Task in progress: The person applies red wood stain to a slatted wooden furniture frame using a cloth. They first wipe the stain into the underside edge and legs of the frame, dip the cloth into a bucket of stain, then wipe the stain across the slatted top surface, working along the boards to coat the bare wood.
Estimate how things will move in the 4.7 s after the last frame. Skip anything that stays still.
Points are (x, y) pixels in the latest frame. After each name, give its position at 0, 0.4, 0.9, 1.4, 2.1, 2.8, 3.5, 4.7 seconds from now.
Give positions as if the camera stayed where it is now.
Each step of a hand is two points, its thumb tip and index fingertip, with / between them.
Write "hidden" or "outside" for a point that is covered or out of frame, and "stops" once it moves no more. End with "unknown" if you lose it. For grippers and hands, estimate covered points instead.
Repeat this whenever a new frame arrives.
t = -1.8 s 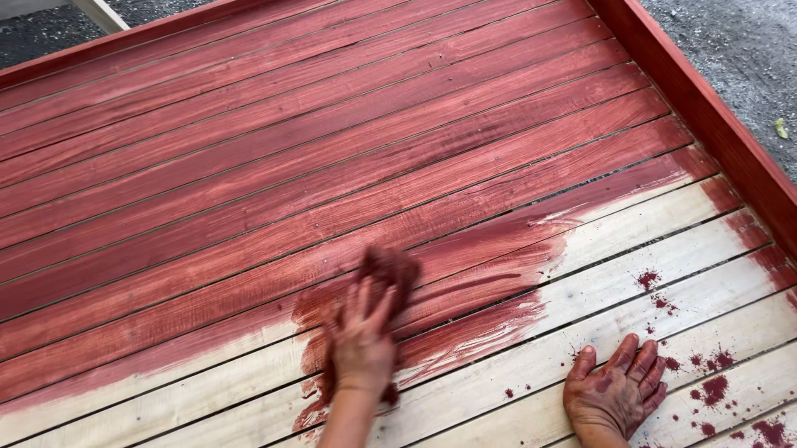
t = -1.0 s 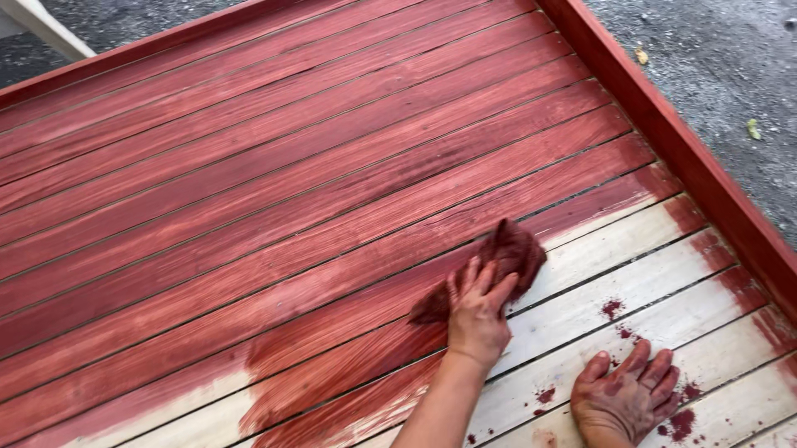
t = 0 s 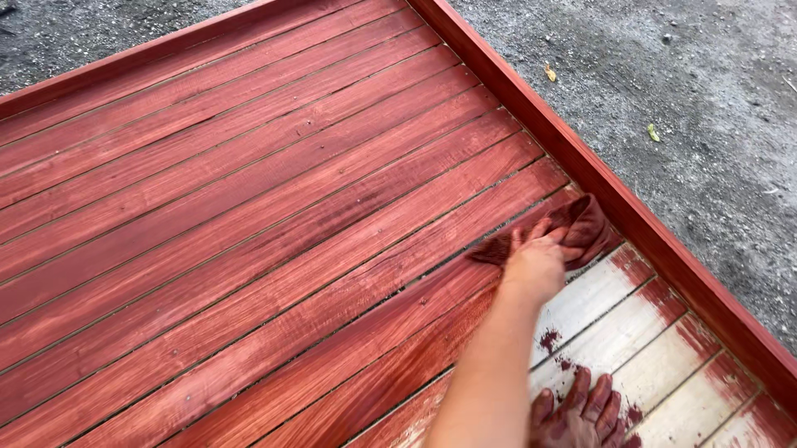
red-stained cloth: (567, 231) (486, 298) (580, 235) (536, 233) (585, 244) (583, 239) (418, 295) (255, 396)
left hand: (556, 265)/(584, 251) (472, 338)/(497, 319) (594, 261)/(610, 248) (553, 270)/(556, 235) (595, 275)/(606, 251) (603, 274)/(608, 238) (434, 331)/(430, 289) (288, 422)/(280, 380)
right hand: (549, 388)/(588, 369) (540, 387)/(578, 368) (543, 398)/(585, 377) (529, 397)/(574, 378) (519, 397)/(563, 377) (555, 390)/(600, 370) (553, 356)/(595, 335) (388, 403)/(427, 361)

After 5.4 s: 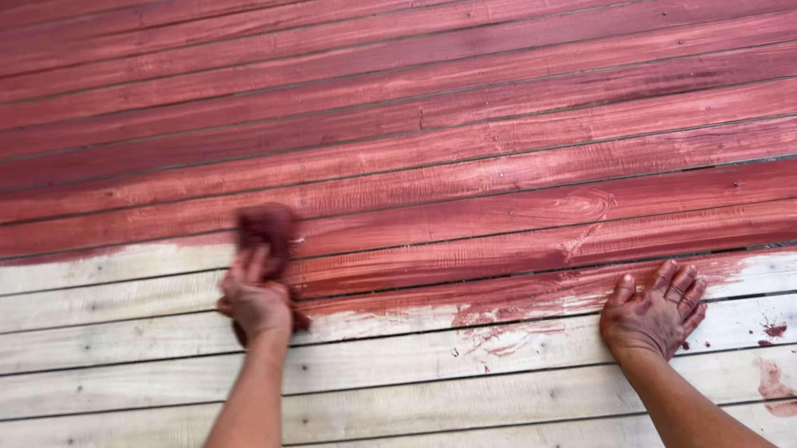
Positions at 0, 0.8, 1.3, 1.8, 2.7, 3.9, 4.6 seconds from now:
red-stained cloth: (265, 249) (521, 220) (402, 227) (126, 263) (122, 278) (307, 236) (28, 260)
left hand: (245, 257)/(248, 245) (532, 257)/(545, 229) (404, 254)/(418, 231) (137, 294)/(137, 257) (101, 275)/(76, 250) (309, 259)/(321, 235) (38, 284)/(30, 254)
right hand: (625, 275)/(678, 259) (631, 266)/(682, 249) (431, 280)/(455, 248) (340, 283)/(361, 253) (328, 289)/(358, 257) (328, 278)/(352, 249) (137, 288)/(158, 259)

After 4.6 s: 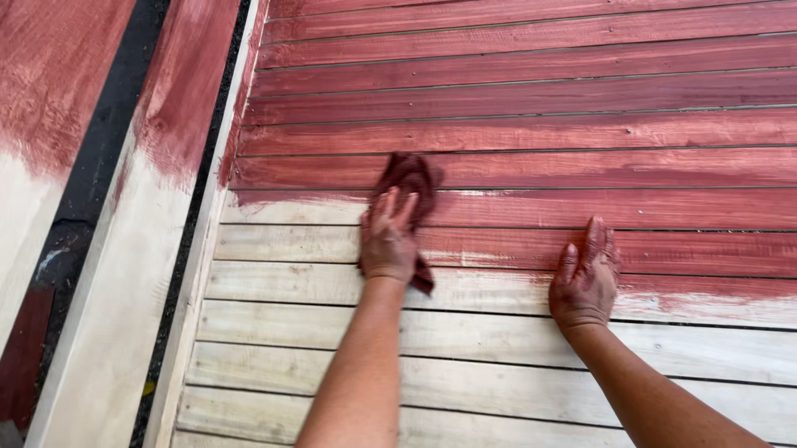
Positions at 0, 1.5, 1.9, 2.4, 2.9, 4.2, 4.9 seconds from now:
red-stained cloth: (406, 202) (501, 210) (291, 194) (260, 221) (260, 202) (273, 162) (257, 238)
left hand: (407, 228)/(412, 196) (500, 237)/(520, 215) (292, 223)/(300, 189) (269, 250)/(266, 218) (265, 231)/(263, 201) (283, 177)/(281, 149) (265, 262)/(261, 234)
right hand: (571, 246)/(595, 218) (592, 252)/(614, 227) (576, 246)/(603, 222) (432, 253)/(456, 222) (432, 249)/(457, 220) (423, 256)/(454, 223) (427, 250)/(451, 216)

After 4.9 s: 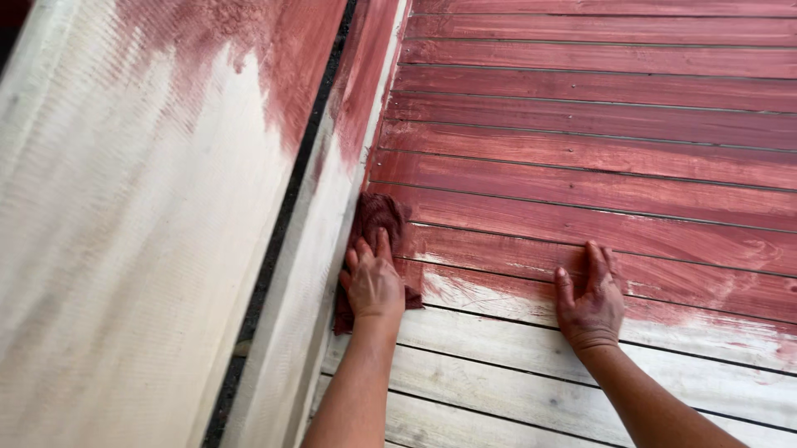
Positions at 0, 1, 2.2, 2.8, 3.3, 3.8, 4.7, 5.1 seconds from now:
red-stained cloth: (377, 234) (503, 235) (372, 212) (354, 287) (338, 344) (375, 231) (373, 263) (353, 349)
left hand: (384, 260)/(380, 230) (496, 247)/(516, 225) (377, 239)/(375, 208) (359, 326)/(354, 290) (343, 385)/(335, 344) (390, 252)/(375, 219) (384, 295)/(370, 259) (358, 391)/(344, 349)
right hand: (561, 271)/(593, 240) (684, 298)/(711, 280) (670, 297)/(703, 276) (669, 286)/(695, 269) (665, 281)/(690, 264) (549, 306)/(570, 277) (544, 306)/(566, 276) (544, 305)/(560, 276)

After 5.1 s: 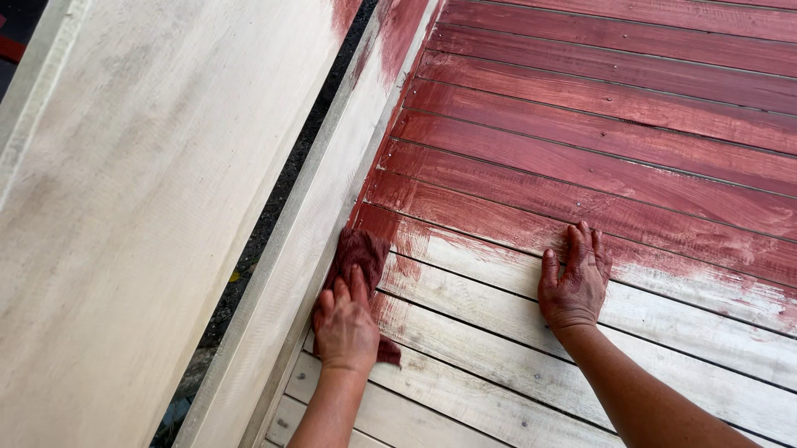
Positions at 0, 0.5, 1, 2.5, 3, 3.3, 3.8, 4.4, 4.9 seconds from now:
red-stained cloth: (360, 266) (391, 195) (372, 242) (371, 247) (331, 340) (335, 350) (367, 359) (387, 342) (404, 322)
left hand: (359, 303)/(352, 265) (392, 226)/(391, 184) (373, 281)/(370, 245) (368, 287)/(367, 247) (326, 382)/(325, 346) (307, 363)/(309, 341) (323, 328)/(333, 339) (378, 369)/(311, 318) (369, 391)/(351, 343)
right hand: (550, 252)/(572, 227) (546, 252)/(571, 228) (550, 247)/(572, 224) (519, 270)/(543, 241) (523, 264)/(542, 232) (463, 310)/(460, 289) (384, 398)/(380, 359) (430, 368)/(430, 316) (429, 261)/(426, 267)

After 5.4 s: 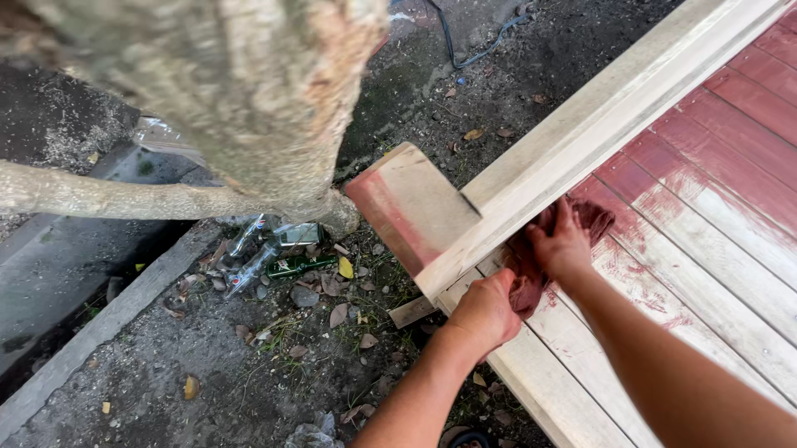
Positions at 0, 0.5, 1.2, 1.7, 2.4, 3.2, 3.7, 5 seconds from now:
red-stained cloth: (542, 249) (469, 330) (471, 332) (472, 336) (491, 281) (546, 280) (505, 318) (510, 280)
left hand: (508, 309)/(513, 276) (451, 366)/(457, 323) (462, 365)/(463, 319) (459, 369)/(449, 318) (455, 320)/(424, 278) (515, 350)/(496, 305) (493, 362)/(482, 322) (476, 358)/(463, 317)
right hand: (531, 230)/(567, 194) (470, 299)/(478, 266) (488, 281)/(491, 252) (467, 289)/(471, 279) (539, 246)/(555, 234) (650, 213)/(644, 216) (522, 226)/(518, 230) (466, 278)/(466, 273)

